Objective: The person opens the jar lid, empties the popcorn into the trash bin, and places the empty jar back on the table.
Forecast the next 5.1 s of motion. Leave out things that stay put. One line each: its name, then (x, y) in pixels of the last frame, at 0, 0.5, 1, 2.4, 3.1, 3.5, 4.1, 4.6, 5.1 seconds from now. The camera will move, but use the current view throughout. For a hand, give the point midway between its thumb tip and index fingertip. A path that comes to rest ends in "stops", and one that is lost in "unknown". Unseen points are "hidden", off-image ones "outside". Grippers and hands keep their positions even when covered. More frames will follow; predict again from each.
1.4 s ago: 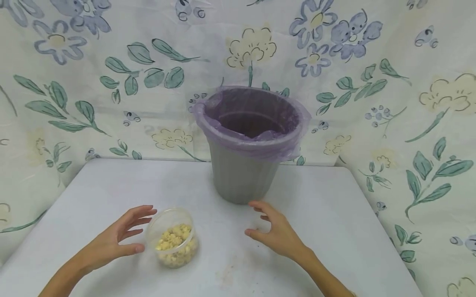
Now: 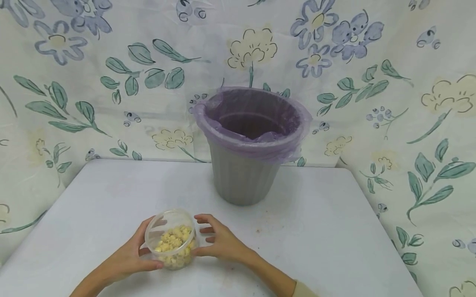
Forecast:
clear plastic jar: (173, 243) (175, 240) (184, 237) (234, 205) (268, 194) (274, 202) (279, 203) (281, 202) (284, 205)
clear round jar lid: (170, 232) (172, 231) (181, 228) (234, 196) (272, 178) (278, 187) (283, 189) (284, 188) (288, 193)
yellow popcorn: (175, 246) (177, 245) (186, 242) (234, 212) (266, 205) (272, 213) (277, 213) (278, 212) (282, 212)
left hand: (154, 236) (158, 234) (167, 231) (216, 203) (248, 176) (265, 175) (269, 185) (272, 186) (273, 190)
right hand: (182, 231) (178, 233) (185, 231) (225, 203) (258, 187) (266, 195) (267, 197) (266, 194) (270, 199)

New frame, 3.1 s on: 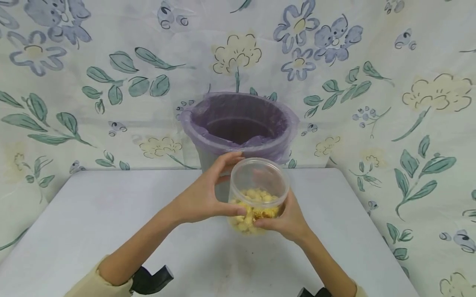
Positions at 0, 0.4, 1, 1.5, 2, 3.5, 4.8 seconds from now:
clear plastic jar: (257, 198) (263, 206) (268, 207) (270, 206) (273, 208) (276, 205) (278, 205)
clear round jar lid: (260, 182) (265, 191) (271, 193) (273, 192) (277, 196) (279, 194) (282, 192)
yellow popcorn: (255, 210) (261, 218) (266, 218) (268, 216) (272, 216) (275, 211) (275, 214)
left hand: (236, 181) (252, 179) (257, 189) (260, 190) (261, 194) (264, 192) (267, 189)
right hand: (246, 191) (255, 199) (256, 201) (255, 199) (259, 204) (264, 202) (264, 200)

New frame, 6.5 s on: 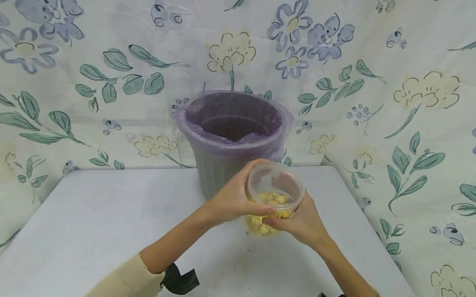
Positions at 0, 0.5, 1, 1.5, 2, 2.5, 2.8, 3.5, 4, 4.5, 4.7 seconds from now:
clear round jar lid: (276, 186) (276, 183) (269, 193) (273, 185) (276, 186) (276, 187) (277, 185) (276, 187) (275, 181) (251, 178) (239, 180)
left hand: (261, 185) (256, 180) (254, 189) (258, 185) (256, 182) (259, 182) (259, 181) (258, 181) (257, 178) (233, 176) (221, 177)

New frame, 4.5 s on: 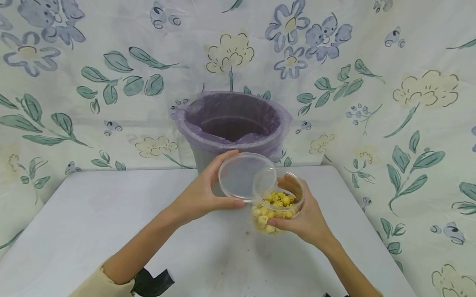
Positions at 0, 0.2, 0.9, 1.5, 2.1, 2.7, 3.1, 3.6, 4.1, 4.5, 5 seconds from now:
clear plastic jar: (277, 200) (279, 200) (286, 201) (289, 200) (292, 196) (293, 187) (296, 180) (305, 170) (310, 158) (313, 146) (314, 131)
clear round jar lid: (248, 177) (236, 178) (190, 201) (168, 226) (150, 233) (146, 233) stops
yellow popcorn: (274, 210) (275, 210) (282, 210) (286, 209) (289, 204) (290, 197) (293, 190) (303, 178) (309, 167) (313, 155) (315, 140)
left hand: (231, 175) (219, 176) (176, 199) (153, 214) (137, 227) (132, 233) (134, 214) (141, 181) (155, 148) (168, 128) (183, 111)
right hand: (264, 196) (265, 196) (273, 196) (278, 195) (280, 191) (282, 184) (284, 177) (292, 167) (297, 154) (300, 143) (302, 127)

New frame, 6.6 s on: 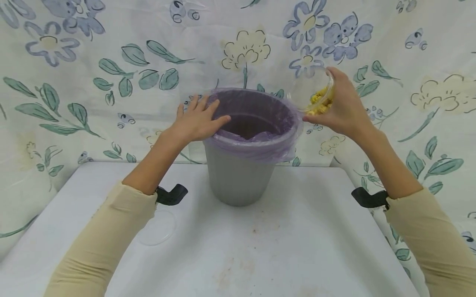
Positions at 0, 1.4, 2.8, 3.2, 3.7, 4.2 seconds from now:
clear plastic jar: (312, 95) (302, 96) (298, 95) (297, 95) (294, 96) (290, 93)
yellow popcorn: (321, 101) (300, 104) (294, 106) (291, 105) (289, 106) (281, 112)
right hand: (301, 95) (287, 98) (282, 99) (281, 98) (279, 98) (276, 94)

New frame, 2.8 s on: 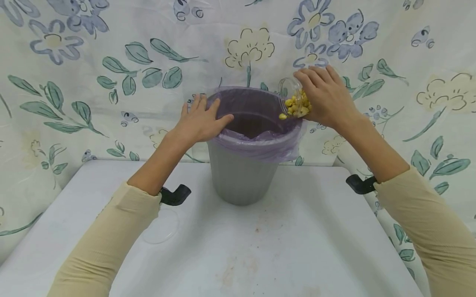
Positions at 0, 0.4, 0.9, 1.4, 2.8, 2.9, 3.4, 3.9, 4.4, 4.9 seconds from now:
clear plastic jar: (302, 94) (301, 93) (298, 95) (294, 92) (296, 91) (299, 90) (323, 97) (338, 128) (339, 161) (331, 190)
yellow popcorn: (298, 105) (295, 104) (293, 105) (285, 111) hidden hidden hidden hidden hidden hidden
right hand: (286, 97) (285, 97) (283, 97) (280, 93) (284, 94) (287, 93) (310, 97) (326, 123) (325, 156) (321, 181)

